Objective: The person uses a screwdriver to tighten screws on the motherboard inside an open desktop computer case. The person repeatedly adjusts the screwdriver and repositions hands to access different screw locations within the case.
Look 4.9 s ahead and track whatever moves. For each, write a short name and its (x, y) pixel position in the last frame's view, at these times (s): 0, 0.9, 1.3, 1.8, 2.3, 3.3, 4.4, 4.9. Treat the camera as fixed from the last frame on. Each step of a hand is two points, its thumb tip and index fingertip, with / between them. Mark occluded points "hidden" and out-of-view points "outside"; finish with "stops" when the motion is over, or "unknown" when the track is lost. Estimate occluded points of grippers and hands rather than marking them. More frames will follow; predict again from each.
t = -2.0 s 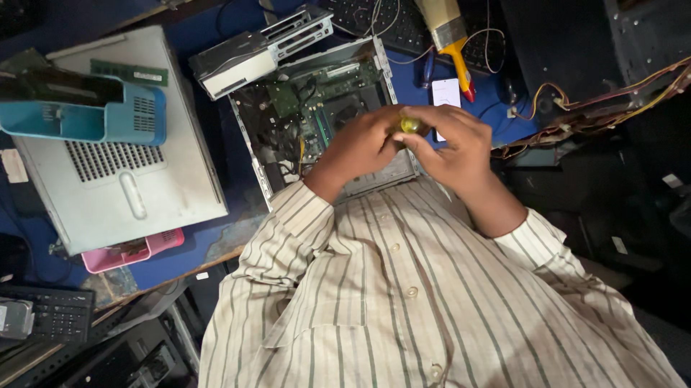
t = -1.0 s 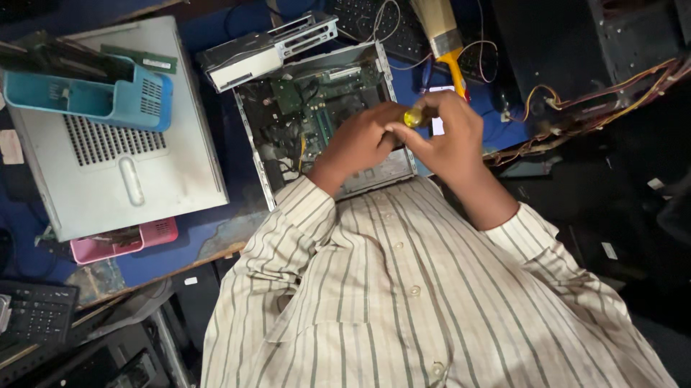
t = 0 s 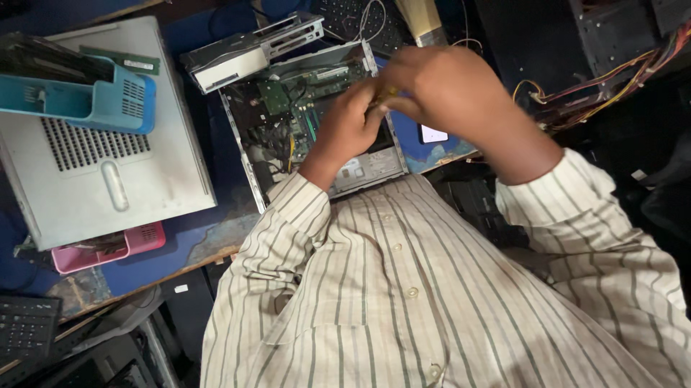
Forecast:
yellow-handled screwdriver: (384, 95) (365, 105) (367, 113) (370, 102) (371, 103) (383, 103) hidden hidden
left hand: (388, 107)/(386, 82) (381, 102)/(381, 82) (383, 110)/(380, 87) (386, 106)/(382, 91) (384, 108)/(381, 80) (404, 110)/(401, 96) (414, 104)/(408, 98) (411, 120)/(410, 105)
right hand: (386, 104)/(389, 82) (378, 97)/(379, 84) (376, 99)/(397, 87) (395, 104)/(382, 85) (364, 105)/(402, 91) (371, 117)/(393, 98) (370, 82)/(402, 73) (369, 115)/(387, 88)

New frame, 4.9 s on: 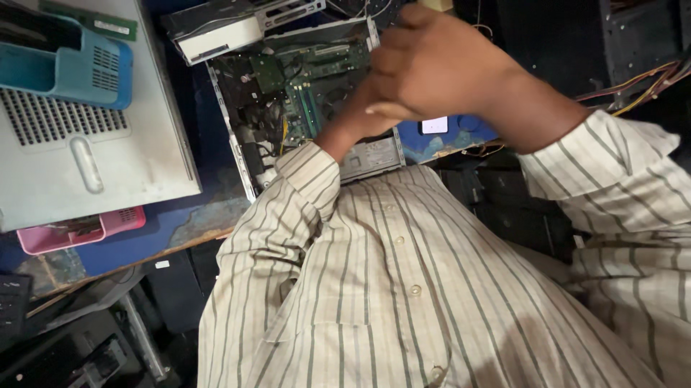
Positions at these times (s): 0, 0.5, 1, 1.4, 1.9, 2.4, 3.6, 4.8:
left hand: (416, 112)/(416, 96) (420, 97)/(407, 81) (421, 97)/(415, 80) (418, 97)/(414, 83) (424, 100)/(408, 67) (421, 106)/(416, 87) (357, 102)/(383, 88) (342, 102)/(367, 98)
right hand: (375, 105)/(396, 77) (364, 66)/(400, 65) (385, 60)/(414, 65) (375, 96)/(409, 79) (384, 58)/(421, 72) (376, 87)/(389, 73) (366, 115)/(378, 79) (336, 109)/(359, 93)

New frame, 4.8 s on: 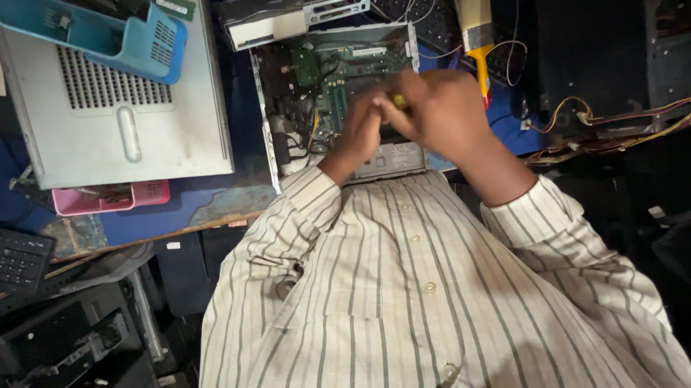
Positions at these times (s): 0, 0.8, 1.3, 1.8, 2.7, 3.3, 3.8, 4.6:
yellow-handled screwdriver: (398, 101) (385, 90) (374, 109) (379, 68) (383, 99) (374, 82) (380, 94) (388, 113)
left hand: (376, 100)/(399, 100) (400, 95)/(405, 85) (394, 96)/(402, 96) (383, 95)/(393, 92) (400, 104)/(395, 88) (394, 105)/(386, 93) (400, 114)/(393, 99) (393, 112)/(389, 101)
right hand: (374, 107)/(399, 93) (357, 85)/(374, 99) (356, 135)/(376, 128) (353, 62)/(369, 81) (349, 120)/(373, 118) (346, 62)/(365, 95) (359, 110)/(397, 111) (389, 136)/(419, 125)

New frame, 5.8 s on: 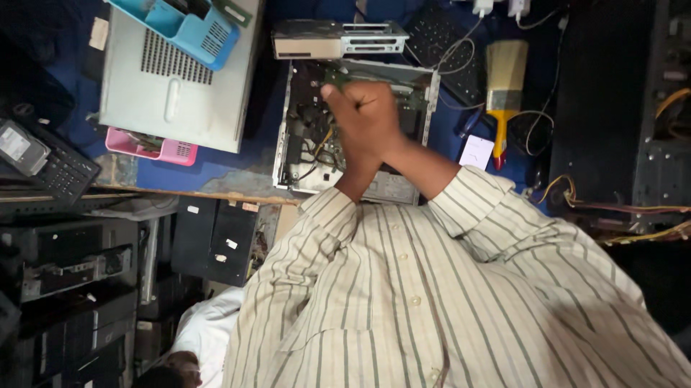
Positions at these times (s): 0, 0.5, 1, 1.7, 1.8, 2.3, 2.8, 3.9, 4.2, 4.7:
yellow-handled screwdriver: hidden hidden (378, 114) (361, 126) (372, 130) hidden hidden hidden hidden hidden
left hand: (350, 112)/(367, 113) (352, 96)/(361, 111) (400, 130)/(388, 109) (389, 141)/(379, 118) (389, 140)/(384, 123) (392, 135)/(385, 137) (393, 127)/(382, 115) (398, 121)/(395, 117) (406, 127)/(416, 114) (405, 145)/(393, 128)
right hand: (330, 91)/(357, 118) (336, 83)/(357, 114) (356, 137)/(364, 137) (335, 124)/(358, 123) (347, 139)/(362, 114) (391, 139)/(392, 130) (373, 137)/(376, 126) (370, 145)/(390, 121) (375, 142)/(399, 129) (392, 142)/(387, 132)

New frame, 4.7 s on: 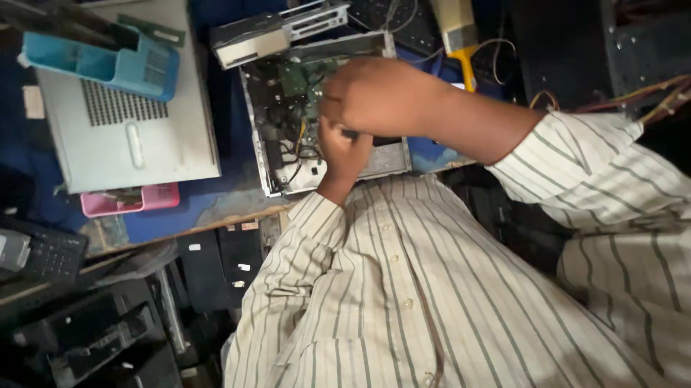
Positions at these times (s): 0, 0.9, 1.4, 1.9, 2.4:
yellow-handled screwdriver: hidden (365, 111) (358, 98) (360, 109) (345, 144)
left hand: (366, 116)/(348, 102) (382, 118)/(380, 102) (372, 103)/(370, 106) (377, 119)/(373, 114) (366, 140)/(365, 127)
right hand: (346, 116)/(338, 107) (347, 119)/(355, 110) (335, 108)/(353, 98) (347, 122)/(352, 98) (354, 145)/(347, 122)

